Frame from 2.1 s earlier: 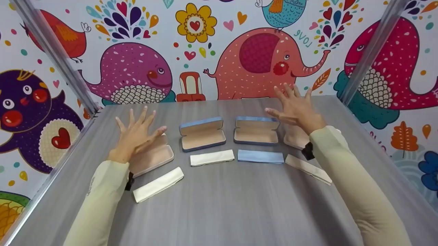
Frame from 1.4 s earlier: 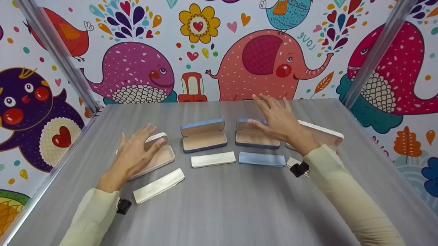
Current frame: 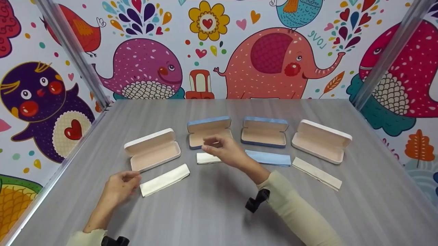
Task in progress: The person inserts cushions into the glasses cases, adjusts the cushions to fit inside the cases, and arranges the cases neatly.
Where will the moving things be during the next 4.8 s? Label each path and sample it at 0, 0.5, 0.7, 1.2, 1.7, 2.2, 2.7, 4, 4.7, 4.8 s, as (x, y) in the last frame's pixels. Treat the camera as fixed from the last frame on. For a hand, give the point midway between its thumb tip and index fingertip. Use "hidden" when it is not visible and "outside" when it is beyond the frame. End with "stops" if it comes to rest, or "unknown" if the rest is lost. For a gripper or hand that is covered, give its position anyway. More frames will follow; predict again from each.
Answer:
folded cream cloth: (165, 180) (165, 180) (165, 180) (166, 180) (165, 180) (167, 178) (165, 172) (156, 158) stops
left hand: (140, 179) (144, 185) (145, 188) (146, 189) (145, 190) (147, 187) (146, 180) (134, 167) stops
right hand: (202, 148) (192, 161) (189, 165) (183, 169) (184, 173) (187, 171) (185, 166) (175, 151) stops

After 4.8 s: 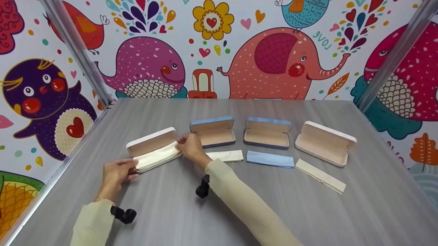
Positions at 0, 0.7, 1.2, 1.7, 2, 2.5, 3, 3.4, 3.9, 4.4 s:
left hand: (138, 166) (138, 167) (128, 165) (123, 153) (126, 151) (128, 150) (127, 152) (130, 155) (134, 158) (135, 160)
right hand: (177, 148) (177, 148) (180, 142) (176, 132) (173, 133) (173, 134) (172, 136) (173, 138) (174, 141) (174, 144)

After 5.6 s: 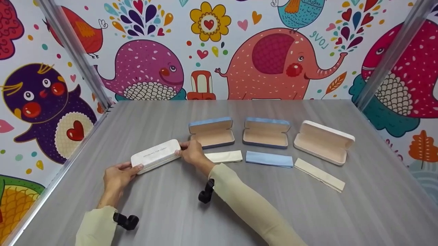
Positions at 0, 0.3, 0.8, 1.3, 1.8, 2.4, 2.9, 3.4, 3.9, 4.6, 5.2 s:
left hand: (137, 169) (137, 170) (136, 170) (129, 158) (152, 153) (181, 156) (194, 156) (200, 157) stops
right hand: (176, 151) (177, 151) (176, 150) (181, 144) (199, 142) (223, 141) (237, 143) (240, 150) (240, 153) (238, 156) (237, 156)

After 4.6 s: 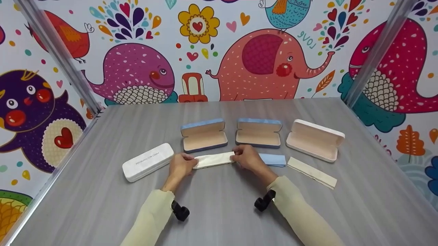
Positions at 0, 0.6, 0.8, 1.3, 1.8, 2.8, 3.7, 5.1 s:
folded cream cloth: (214, 160) (211, 160) (211, 158) (208, 153) (207, 146) (205, 140) stops
left hand: (196, 164) (193, 163) (192, 162) (189, 157) (188, 150) (186, 143) (184, 144) (179, 131)
right hand: (231, 158) (231, 157) (229, 155) (227, 150) (226, 141) (223, 135) (222, 137) (222, 123)

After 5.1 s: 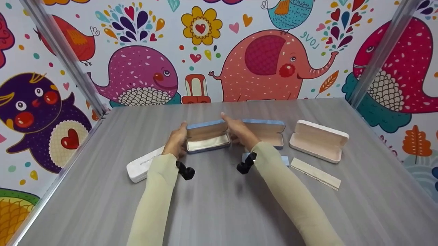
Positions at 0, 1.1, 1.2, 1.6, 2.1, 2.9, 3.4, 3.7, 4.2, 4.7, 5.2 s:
left hand: (182, 131) (184, 133) (185, 133) (189, 134) (191, 137) (190, 143) (190, 147) (190, 148) (191, 147) (189, 140) (191, 138)
right hand: (225, 123) (223, 126) (223, 127) (223, 128) (223, 131) (225, 135) (226, 137) (226, 139) (226, 141) (224, 137) (233, 138)

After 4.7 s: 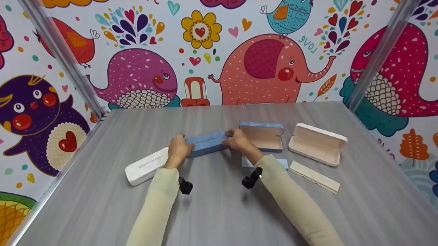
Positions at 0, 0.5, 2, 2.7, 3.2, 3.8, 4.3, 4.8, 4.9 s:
folded light blue cloth: (281, 163) (281, 163) (281, 163) (265, 163) (265, 163) (264, 162) (263, 157) (262, 150) (261, 148)
left hand: (189, 143) (190, 140) (231, 159) (245, 162) (243, 162) (243, 159) (242, 155) (241, 147) (241, 145)
right hand: (223, 140) (232, 141) (279, 157) (283, 163) (283, 165) (283, 167) (281, 160) (280, 154) (281, 153)

